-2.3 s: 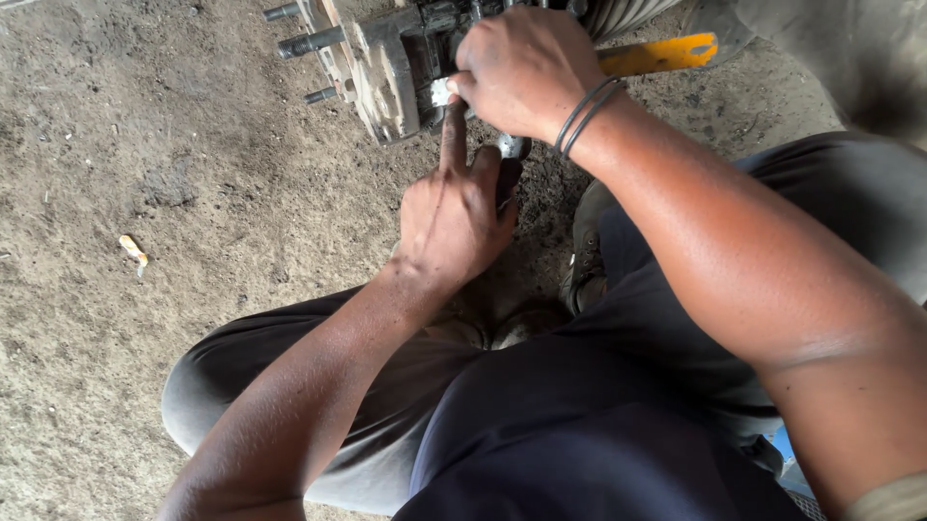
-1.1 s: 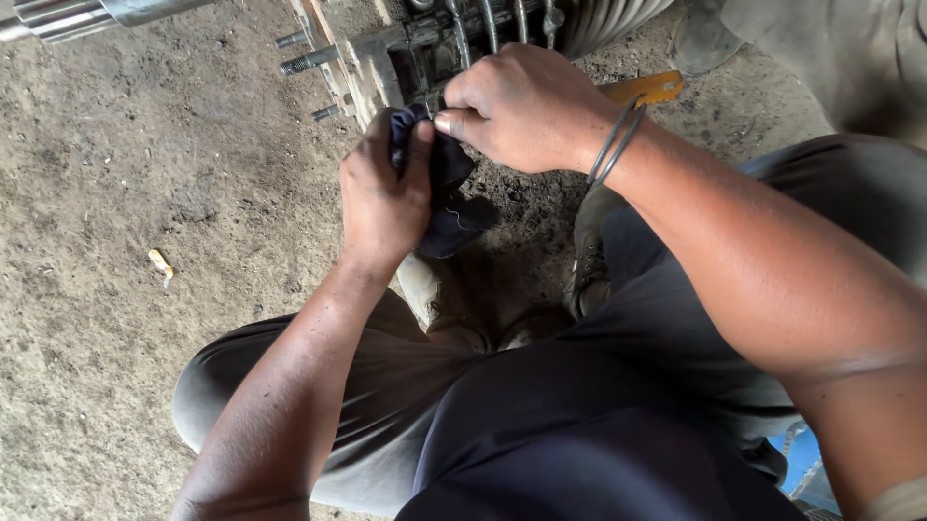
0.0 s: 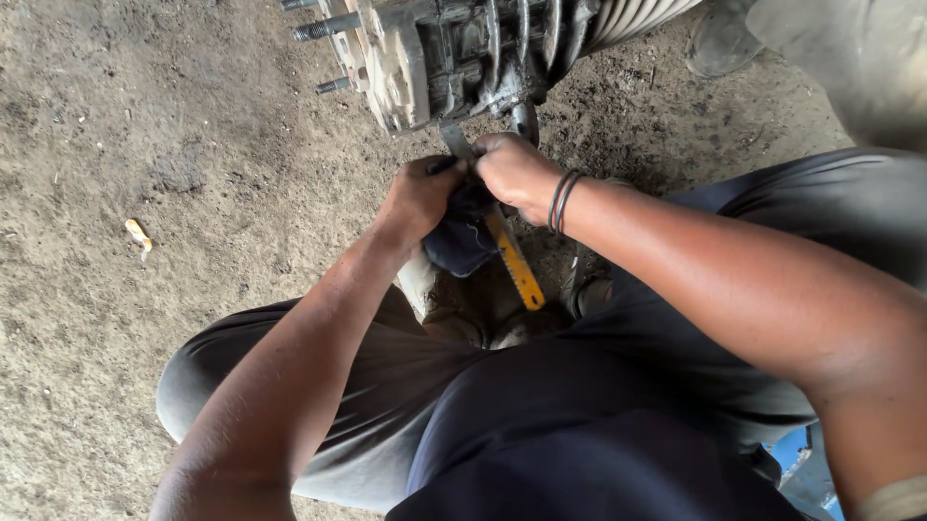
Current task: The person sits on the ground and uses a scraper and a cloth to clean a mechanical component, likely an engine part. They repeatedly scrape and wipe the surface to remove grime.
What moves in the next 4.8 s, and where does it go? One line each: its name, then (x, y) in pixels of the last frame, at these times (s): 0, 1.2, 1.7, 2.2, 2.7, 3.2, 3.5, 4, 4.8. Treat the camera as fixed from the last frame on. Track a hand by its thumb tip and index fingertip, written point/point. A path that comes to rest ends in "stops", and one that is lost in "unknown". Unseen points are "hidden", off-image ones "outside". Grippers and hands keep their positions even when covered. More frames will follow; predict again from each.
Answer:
yellow hacksaw blade scraper: (494, 219) (509, 204) (520, 179) (531, 170) (527, 180) (523, 181) (517, 181) (494, 207) (511, 184)
dark navy cloth: (462, 229) (480, 216) (480, 202) (480, 202) (478, 203) (478, 199) (475, 198) (463, 201) (470, 195)
left hand: (463, 164)/(462, 168) (463, 143)/(473, 151) (457, 127)/(468, 138) (457, 126)/(471, 139) (449, 127)/(461, 143) (447, 123)/(450, 142) (447, 126)/(466, 143) (454, 128)/(466, 152) (454, 116)/(464, 126)
right hand: (482, 171)/(459, 166) (491, 169)/(475, 138) (490, 148)/(469, 135) (481, 146)/(467, 134) (475, 151)/(465, 150) (477, 150)/(461, 148) (482, 148)/(458, 135) (481, 170)/(457, 141) (476, 141)/(473, 140)

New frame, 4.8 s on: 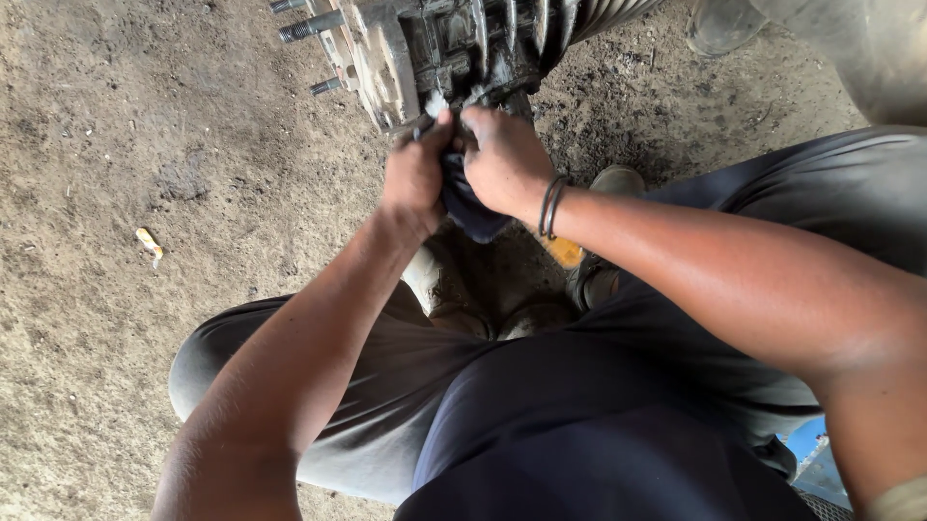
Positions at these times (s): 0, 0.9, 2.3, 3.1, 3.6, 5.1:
yellow hacksaw blade scraper: (505, 182) (484, 206) (458, 192) (466, 179) (460, 193) (628, 112)
dark navy cloth: (463, 195) (456, 202) (439, 198) (444, 197) (392, 197) (366, 190)
left hand: (445, 115)/(455, 125) (439, 121)/(453, 141) (427, 107)/(437, 141) (440, 99)/(444, 115) (383, 112)/(389, 146) (388, 154)/(363, 145)
right hand: (468, 141)/(465, 139) (461, 158)/(445, 156) (437, 131)/(416, 142) (445, 117)/(434, 130) (428, 147)/(423, 166) (527, 121)/(571, 132)

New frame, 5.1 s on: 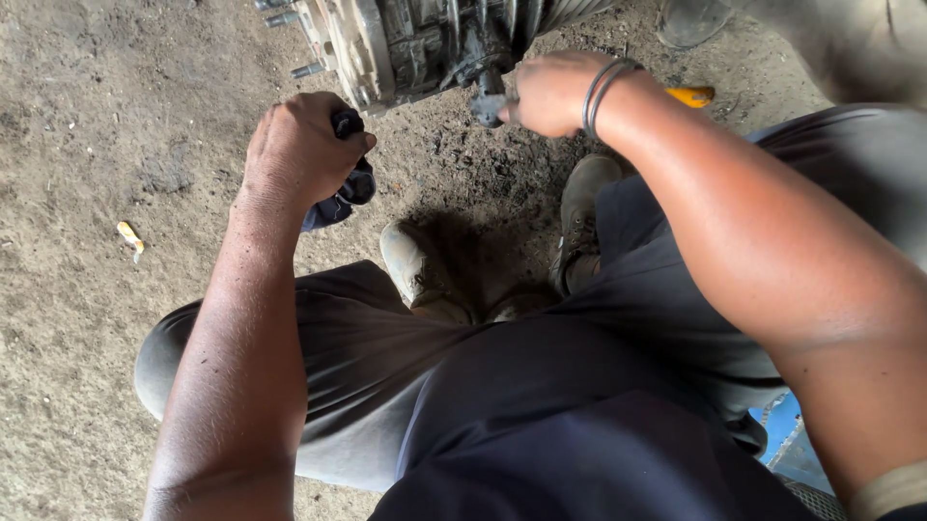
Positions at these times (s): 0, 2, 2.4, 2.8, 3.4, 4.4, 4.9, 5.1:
yellow hacksaw blade scraper: (605, 101) (507, 149) (482, 181) (473, 209) (442, 202) (457, 197) (443, 193) (440, 187)
left hand: (370, 142)/(345, 133) outside (418, 111)/(421, 115) (358, 128)/(354, 139) (424, 134)/(430, 150) (432, 124)/(432, 130) (421, 115)/(427, 128) (331, 94)/(336, 83)
right hand: (508, 111)/(552, 122) (492, 138)/(499, 146) (469, 151)/(462, 164) (445, 179)/(442, 190) (440, 172)/(419, 169) (439, 161)/(423, 165) (436, 162)/(414, 152) (418, 149)/(421, 170)

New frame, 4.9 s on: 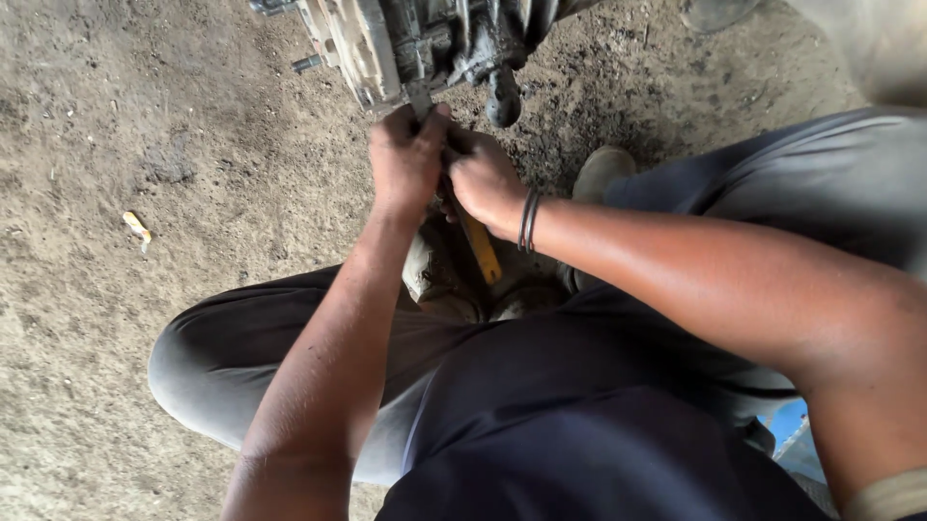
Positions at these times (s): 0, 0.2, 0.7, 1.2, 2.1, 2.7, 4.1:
left hand: (435, 107)/(441, 120) (340, 86)/(345, 74) (266, 70)/(269, 56) (304, 13)/outside (295, 52)/(309, 72) (421, 120)/(426, 127) (418, 113)/(429, 128)
right hand: (450, 156)/(427, 145) (431, 143)/(434, 165) (424, 144)/(427, 163) (422, 140)/(428, 162) (429, 146)/(430, 166) (436, 143)/(427, 162) (432, 140)/(419, 158)

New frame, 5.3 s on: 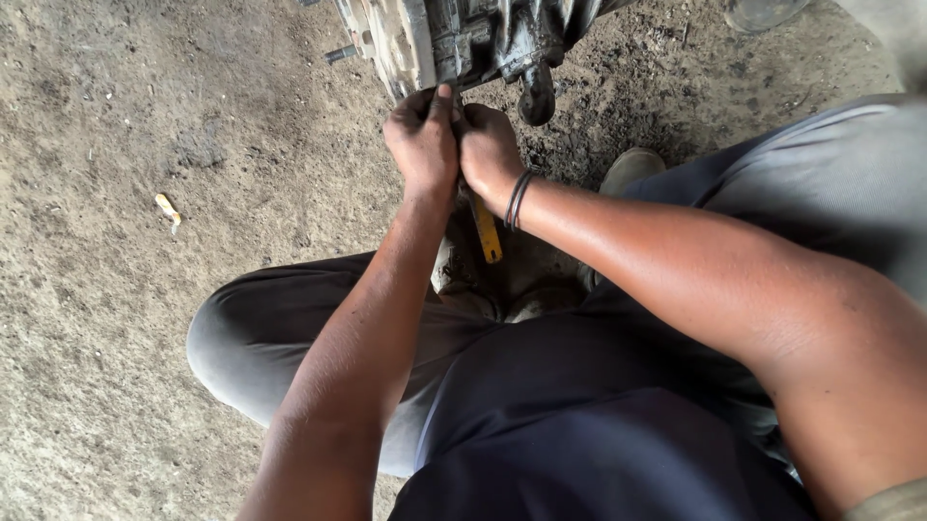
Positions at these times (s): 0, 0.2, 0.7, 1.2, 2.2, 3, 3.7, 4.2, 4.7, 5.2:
yellow hacksaw blade scraper: (469, 174) (473, 165) (470, 167) (459, 183) (465, 186) (463, 158) (438, 94) (381, 114) (350, 87) (356, 143)
left hand: (444, 88)/(452, 96) (446, 83)/(454, 89) (445, 94)/(457, 106) (440, 104)/(448, 117) (443, 91)/(450, 99) (438, 88)/(447, 97) (410, 33)/(411, 44) (322, 55)/(336, 55) (327, 20)/(330, 41) (332, 81)/(337, 96)
right hand: (452, 110)/(446, 143) (455, 100)/(452, 129) (457, 119)/(447, 143) (460, 143)/(442, 158) (454, 128)/(441, 148) (450, 112)/(439, 128) (430, 116)/(423, 128) (402, 169)/(421, 170) (416, 185)/(435, 185) (415, 189)/(429, 185)

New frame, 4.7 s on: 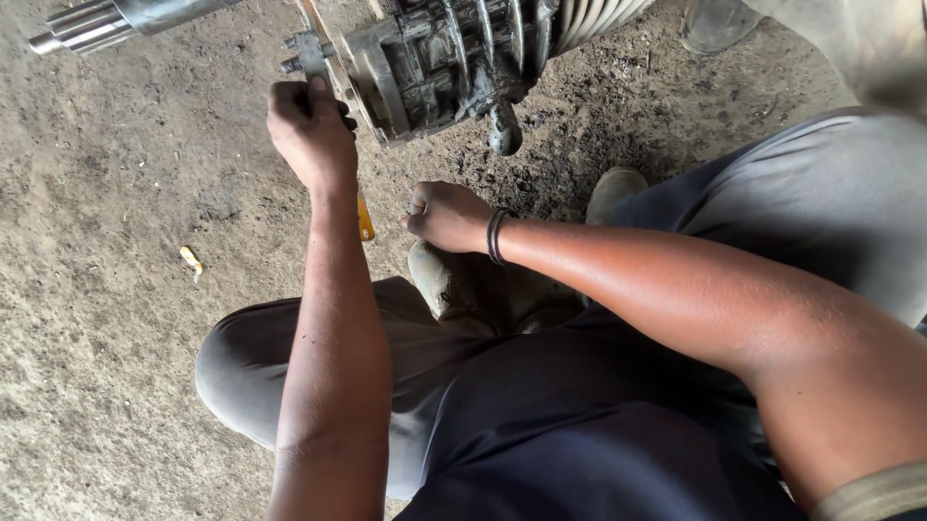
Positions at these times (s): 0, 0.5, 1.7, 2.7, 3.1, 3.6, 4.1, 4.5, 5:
yellow hacksaw blade scraper: (338, 137) (348, 186) (452, 197) stops
left hand: (313, 81)/(317, 99) (323, 133)/(329, 145) (420, 146)/(430, 153) stops
right hand: (405, 222)/(424, 221) (405, 226)/(419, 221) (441, 161)/(427, 188) (441, 161)/(427, 190) (444, 171)/(432, 198) (445, 172)/(434, 196) (442, 149)/(431, 182) (442, 155)/(430, 186) (445, 169)/(434, 191)

